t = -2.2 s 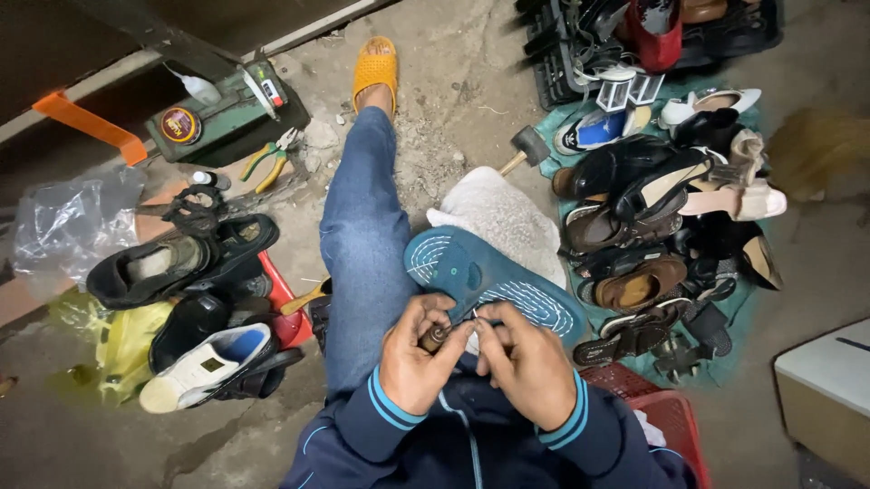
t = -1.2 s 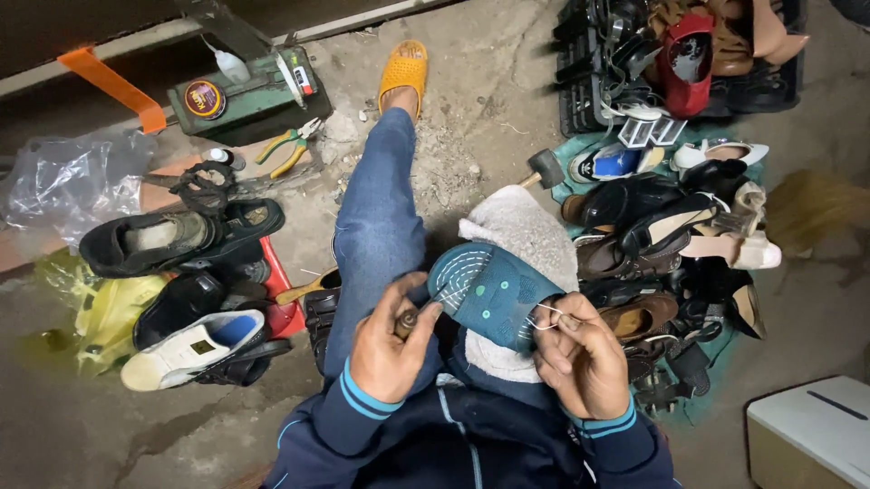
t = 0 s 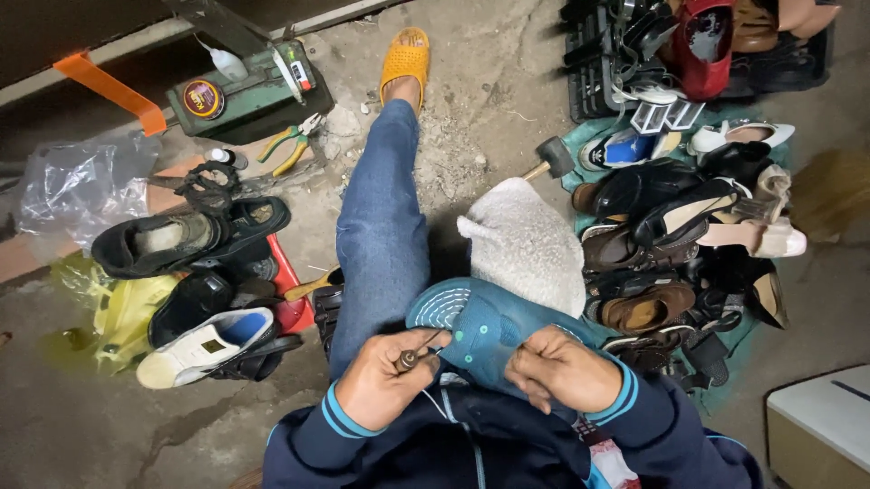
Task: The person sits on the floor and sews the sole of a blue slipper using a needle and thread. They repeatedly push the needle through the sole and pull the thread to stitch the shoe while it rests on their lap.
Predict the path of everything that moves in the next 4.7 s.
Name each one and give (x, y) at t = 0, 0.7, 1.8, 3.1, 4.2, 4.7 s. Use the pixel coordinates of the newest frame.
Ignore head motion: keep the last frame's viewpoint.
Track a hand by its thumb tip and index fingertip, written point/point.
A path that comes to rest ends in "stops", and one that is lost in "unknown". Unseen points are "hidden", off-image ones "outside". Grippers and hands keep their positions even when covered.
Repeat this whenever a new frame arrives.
teal blue slipper with white stitching: (500, 330) (490, 340) (509, 312) (465, 335) (461, 333) (455, 335)
wooden-handled sewing awl: (411, 359) (409, 373) (398, 340) (356, 353) (387, 318) (401, 332)
white thread: (435, 402) (441, 422) hidden (437, 334) (428, 324) (497, 290)
left hand: (432, 366)/(447, 342) (435, 383)/(439, 390) (424, 323)/(413, 300) (375, 349)/(387, 363) (431, 319)/(400, 291) (426, 328)/(406, 328)
right hand: (513, 364)/(525, 391) (495, 371)/(511, 378) (532, 390)/(509, 358) (520, 351)/(506, 310) (539, 298)/(549, 302) (549, 300)/(562, 273)

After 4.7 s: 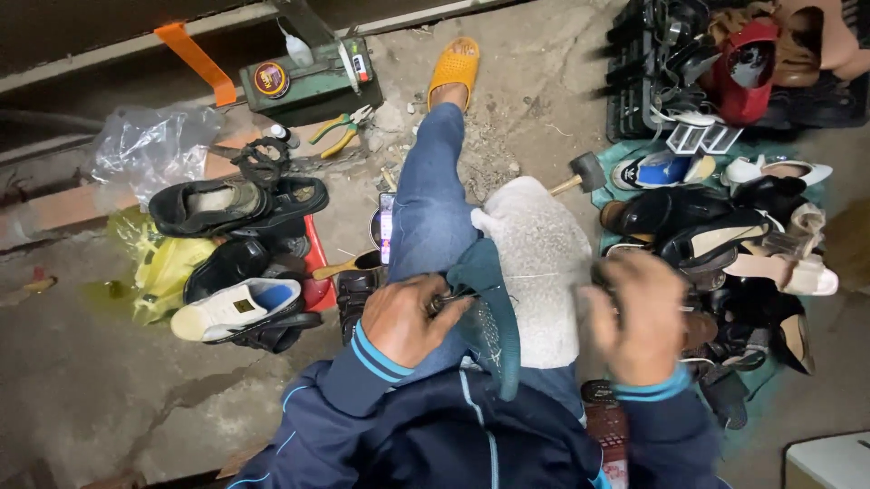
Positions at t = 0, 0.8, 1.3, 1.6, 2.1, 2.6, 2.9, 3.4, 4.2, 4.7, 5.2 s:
teal blue slipper with white stitching: (489, 312) (519, 326) (525, 327) (520, 324) (522, 315) (528, 313) (529, 311) (530, 317) (498, 317) (493, 320) (440, 318)
wooden-handled sewing awl: (438, 303) (458, 307) (468, 306) (465, 301) (357, 277) (452, 324) (464, 315) (460, 320) (441, 297) (447, 297) hidden
white thread: (533, 277) (529, 287) (497, 286) (478, 286) (448, 285) (455, 286) (456, 282) (459, 289) (526, 323) (521, 324) (568, 289)
left hand: (462, 301)/(443, 300) (487, 307)/(455, 318) (500, 310)/(469, 316) (497, 303)/(467, 308) (378, 285)/(364, 249) (457, 349)/(475, 308) (468, 336)/(479, 293) (469, 342)/(480, 304) (458, 297)/(457, 287) (466, 299)/(457, 299) (435, 314)/(431, 288)
right hand: (584, 292)/(600, 266) (580, 367)/(548, 296) (567, 422)/(535, 342) (546, 455)/(565, 303) (504, 368)/(566, 301) (511, 370)/(574, 301) (510, 367)/(572, 299) (515, 367)/(572, 305) (516, 366)/(530, 296) (516, 367)/(521, 299) (633, 305)/(631, 317)

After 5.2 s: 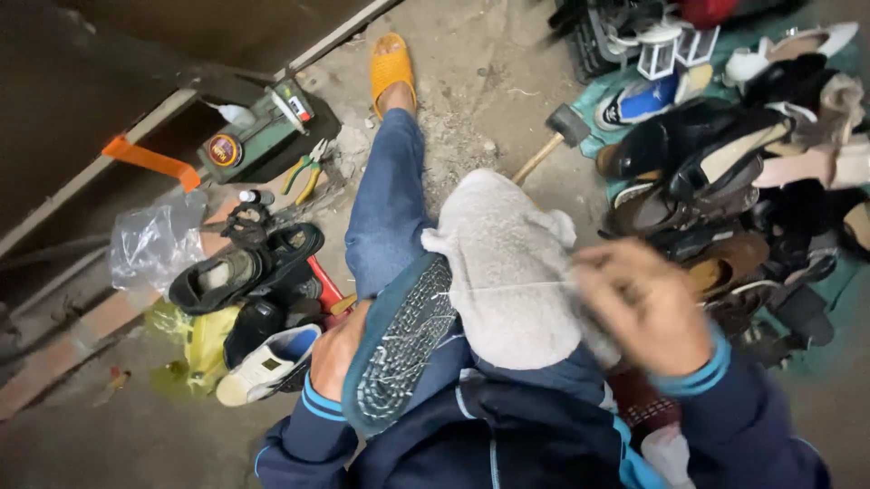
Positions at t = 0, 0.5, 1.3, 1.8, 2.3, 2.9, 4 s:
teal blue slipper with white stitching: (400, 342) (385, 347) (406, 343) (396, 351) (404, 353) (423, 340) (417, 327)
wooden-handled sewing awl: hidden hidden (369, 331) (362, 337) (370, 341) (339, 359) (338, 370)
white thread: (510, 285) (420, 314) (448, 334) (411, 314) (422, 313) (451, 299) (377, 331)
left hand: (393, 339)/(385, 313) (373, 342)/(364, 320) (379, 334)/(364, 316) (373, 336)/(347, 284) (377, 348)/(370, 282) (383, 362)/(317, 332) (369, 358)/(348, 332)
right hand: (577, 288)/(583, 298) (437, 335)/(431, 317) (479, 337)/(466, 339) (421, 329)/(409, 299) (446, 325)/(432, 280) (473, 338)/(484, 277) (457, 382)/(460, 314)

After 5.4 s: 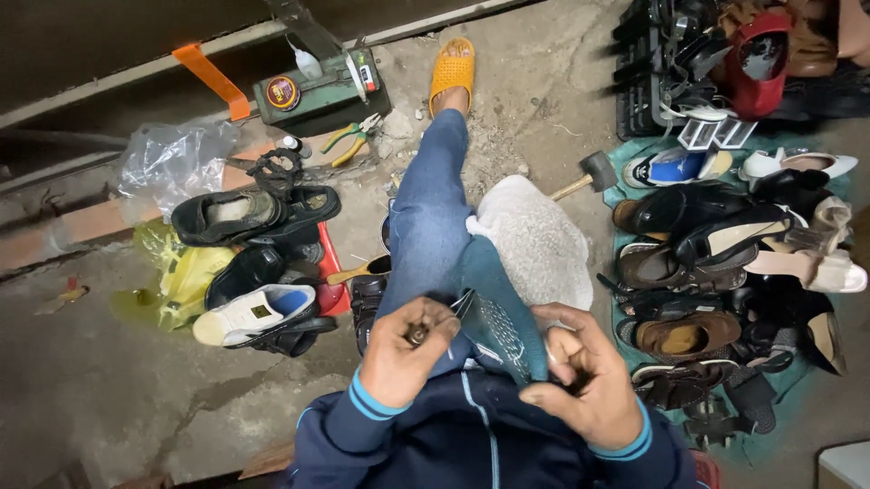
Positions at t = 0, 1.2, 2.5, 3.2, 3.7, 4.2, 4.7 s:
teal blue slipper with white stitching: (500, 310) (487, 315) (520, 311) (528, 311) stops
wooden-handled sewing awl: (419, 331) (405, 334) (412, 329) (452, 320) stops
left hand: (451, 333)/(452, 331) (431, 333)/(438, 343) (446, 329)/(453, 325) (457, 346)/(475, 311) (459, 345)/(474, 302) (460, 342)/(476, 300) (467, 342)/(480, 305)
right hand: (523, 393)/(536, 311) (603, 320)/(601, 364) (564, 370)/(583, 383) (599, 351)/(575, 374) (591, 352)/(556, 342) (597, 350)/(560, 337) (561, 393)/(564, 330)

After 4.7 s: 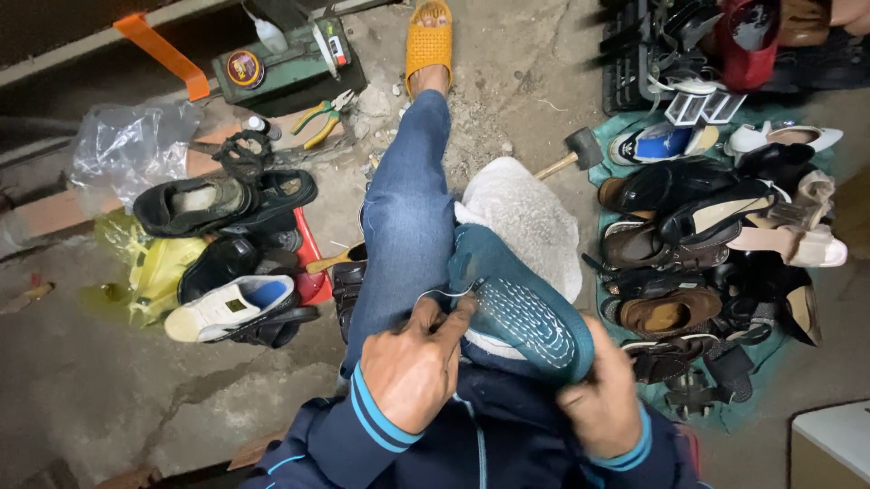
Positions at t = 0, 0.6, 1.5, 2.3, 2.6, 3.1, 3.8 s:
teal blue slipper with white stitching: (519, 304) (508, 291) (480, 298) (467, 298) (470, 303) (471, 300) (479, 292)
wooden-handled sewing awl: (443, 315) (439, 301) (433, 280) hidden hidden (439, 284) (384, 318)
white thread: (440, 291) (517, 280) (648, 263) (522, 266) (509, 265) (519, 267) (519, 281)
left hand: (452, 335)/(466, 296) (439, 303)/(473, 271) (450, 285)/(441, 259) (441, 280)/(454, 218) (444, 283)/(460, 224) (453, 285)/(461, 226) (423, 318)/(386, 256)
right hand: (551, 389)/(554, 319) (514, 337)/(531, 298) (653, 281)/(647, 274) (548, 313)/(546, 306) (535, 275)/(524, 259) (541, 278)/(530, 238) (569, 316)/(570, 294)

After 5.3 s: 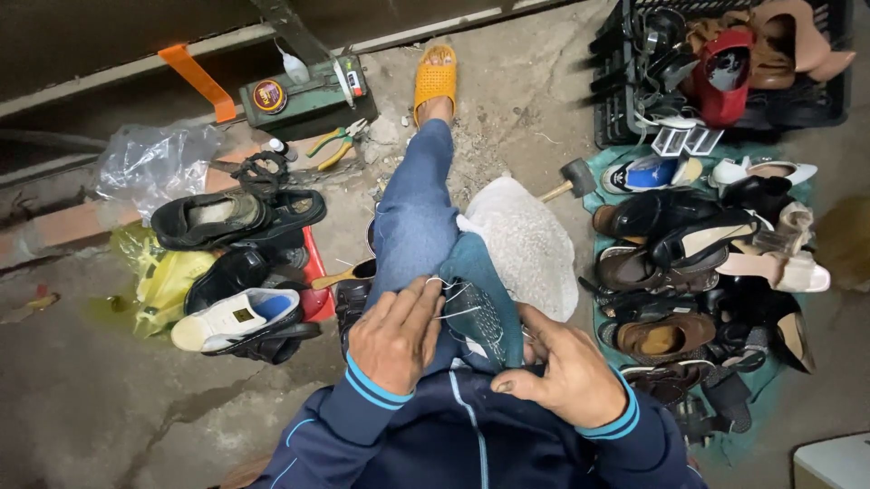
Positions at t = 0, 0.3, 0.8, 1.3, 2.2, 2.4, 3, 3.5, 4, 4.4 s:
teal blue slipper with white stitching: (481, 304) (488, 304) (507, 315) (501, 315) (498, 312) (506, 310) (525, 296) (526, 291) (534, 290) (534, 293)
wooden-handled sewing awl: (435, 302) (437, 306) (418, 341) (403, 346) (412, 357) (416, 359) (411, 326) (479, 300) (485, 298) (486, 297)
white thread: (455, 302) (457, 294) (469, 319) (457, 323) (459, 328) (464, 333) (462, 313) (487, 290) stops
left hand: (434, 305)/(433, 277) (441, 305)/(445, 293) (448, 346)/(455, 347) (430, 354)/(433, 355) (439, 361)/(437, 374) (447, 364)/(436, 379) (431, 337)/(434, 311) (466, 341)/(489, 299) stops
right hand: (490, 392)/(504, 320) (505, 383)/(507, 311) (595, 317)/(590, 319) (583, 297)/(598, 280) (502, 417)/(521, 288) (531, 403)/(532, 306) (569, 345)/(588, 364) (571, 340)/(592, 359) stops

